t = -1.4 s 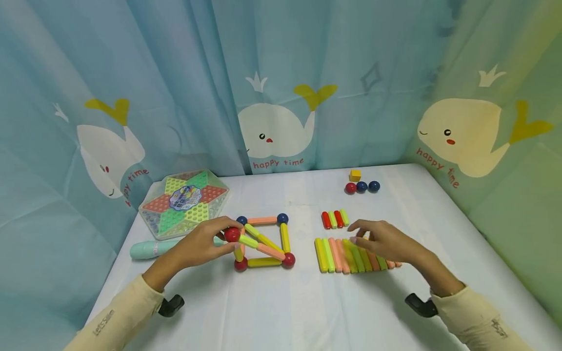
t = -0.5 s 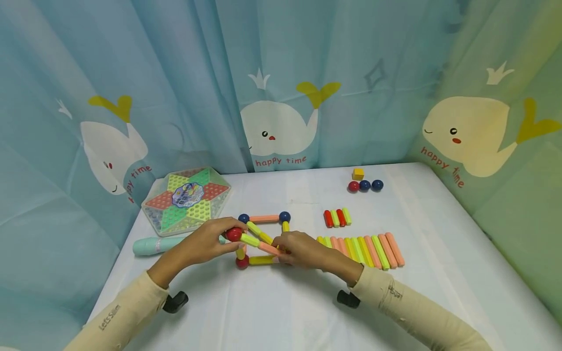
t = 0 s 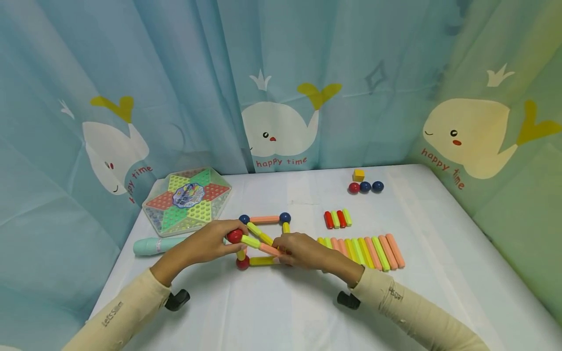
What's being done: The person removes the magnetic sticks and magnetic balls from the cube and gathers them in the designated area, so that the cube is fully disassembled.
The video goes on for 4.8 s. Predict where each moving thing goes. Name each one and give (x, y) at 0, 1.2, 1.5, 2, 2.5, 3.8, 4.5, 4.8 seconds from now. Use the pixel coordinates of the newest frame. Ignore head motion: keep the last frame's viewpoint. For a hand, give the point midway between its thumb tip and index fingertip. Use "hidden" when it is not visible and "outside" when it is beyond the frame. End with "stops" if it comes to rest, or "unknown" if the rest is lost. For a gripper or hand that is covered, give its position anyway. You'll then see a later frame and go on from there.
long pink magnetic stick: (273, 252) (297, 242) (319, 232) (398, 241) (408, 251) (402, 250) stops
right hand: (284, 259) (305, 253) (327, 232) (402, 238) (412, 245) (276, 239) (255, 244) (258, 243)

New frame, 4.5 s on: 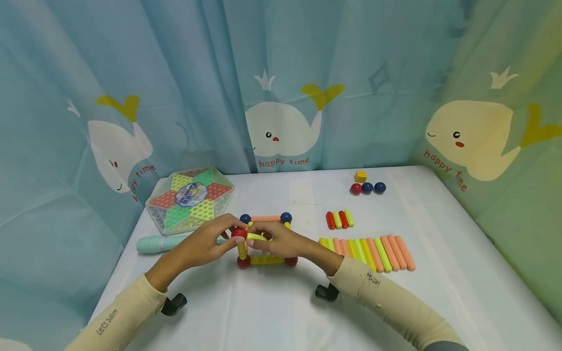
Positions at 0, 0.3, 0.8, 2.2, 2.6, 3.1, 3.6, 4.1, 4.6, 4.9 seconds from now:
short lime magnetic stick: (256, 237) (258, 238) (289, 234) (357, 217) stops
red magnetic ball: (239, 234) (241, 235) (241, 235) (242, 234) (242, 234) (241, 234) (240, 234) (237, 237) (242, 230) (280, 212)
left hand: (256, 236) (257, 237) (257, 236) (257, 237) (258, 236) (258, 236) (258, 240) (258, 258) (258, 261) (257, 263)
right hand: (258, 243) (260, 242) (292, 235) (366, 220) (366, 219) (354, 214) (294, 227) (248, 241) (250, 237) (289, 215)

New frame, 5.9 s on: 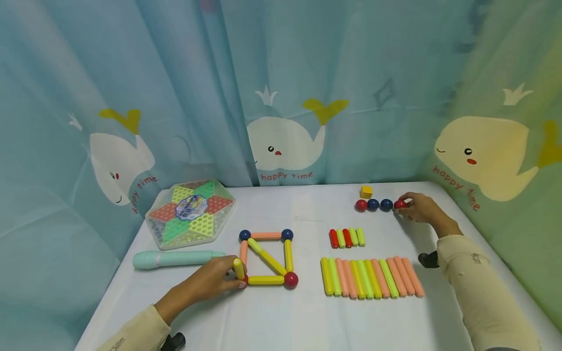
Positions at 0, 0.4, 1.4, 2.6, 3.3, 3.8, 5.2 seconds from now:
long yellow magnetic stick: (239, 269) (239, 268) (240, 268) (240, 269) (309, 261) (319, 272) (318, 274)
right hand: (410, 208) (410, 208) (415, 202) (249, 268) (315, 248) (326, 259) (322, 270)

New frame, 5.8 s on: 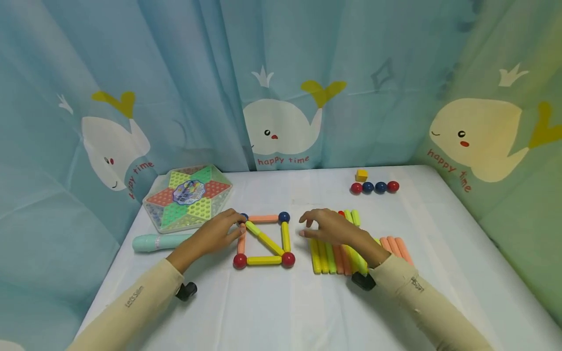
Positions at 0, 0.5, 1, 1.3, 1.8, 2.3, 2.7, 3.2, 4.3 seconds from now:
blue magnetic ball: (284, 217) (284, 217) (283, 214) (283, 214) (283, 213) (285, 213) (288, 213) (299, 205) (415, 187)
left hand: (256, 227) (262, 220) stops
right hand: (310, 230) (295, 218) (288, 220) (289, 221) (288, 221) (291, 220) (295, 220) (307, 209) (423, 191)

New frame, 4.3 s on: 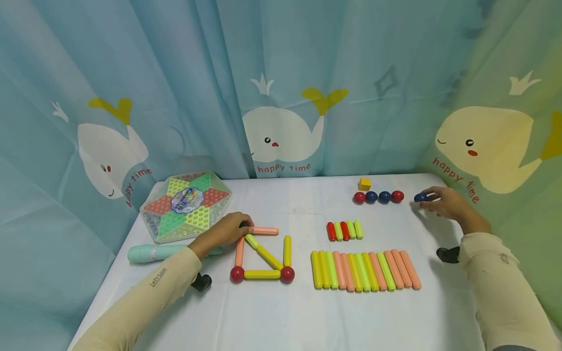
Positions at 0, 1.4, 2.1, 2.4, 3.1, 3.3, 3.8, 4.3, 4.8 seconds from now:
long yellow magnetic stick: (287, 251) (287, 251) (287, 251) (287, 251) (287, 252) (287, 253) (289, 256) (295, 251) (310, 262)
right hand: (429, 200) (427, 202) (359, 221) (317, 236) (296, 269) (297, 270) (299, 273) (305, 267) (320, 263)

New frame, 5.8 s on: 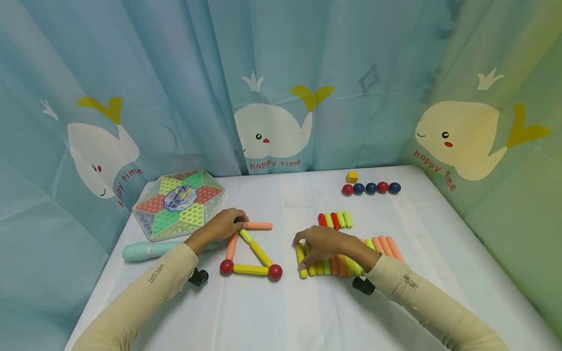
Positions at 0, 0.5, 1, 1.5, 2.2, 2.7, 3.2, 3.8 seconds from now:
long pink magnetic stick: (258, 225) (258, 225) (258, 225) (253, 226) (258, 217) (340, 222) (411, 246) (406, 251)
left hand: (258, 225) (258, 225) (253, 222) (251, 222) (252, 223) (252, 224) (251, 223) (249, 216)
right hand: (307, 257) (308, 249) (280, 225) (261, 229) (268, 219) (340, 216) (410, 239) (408, 239)

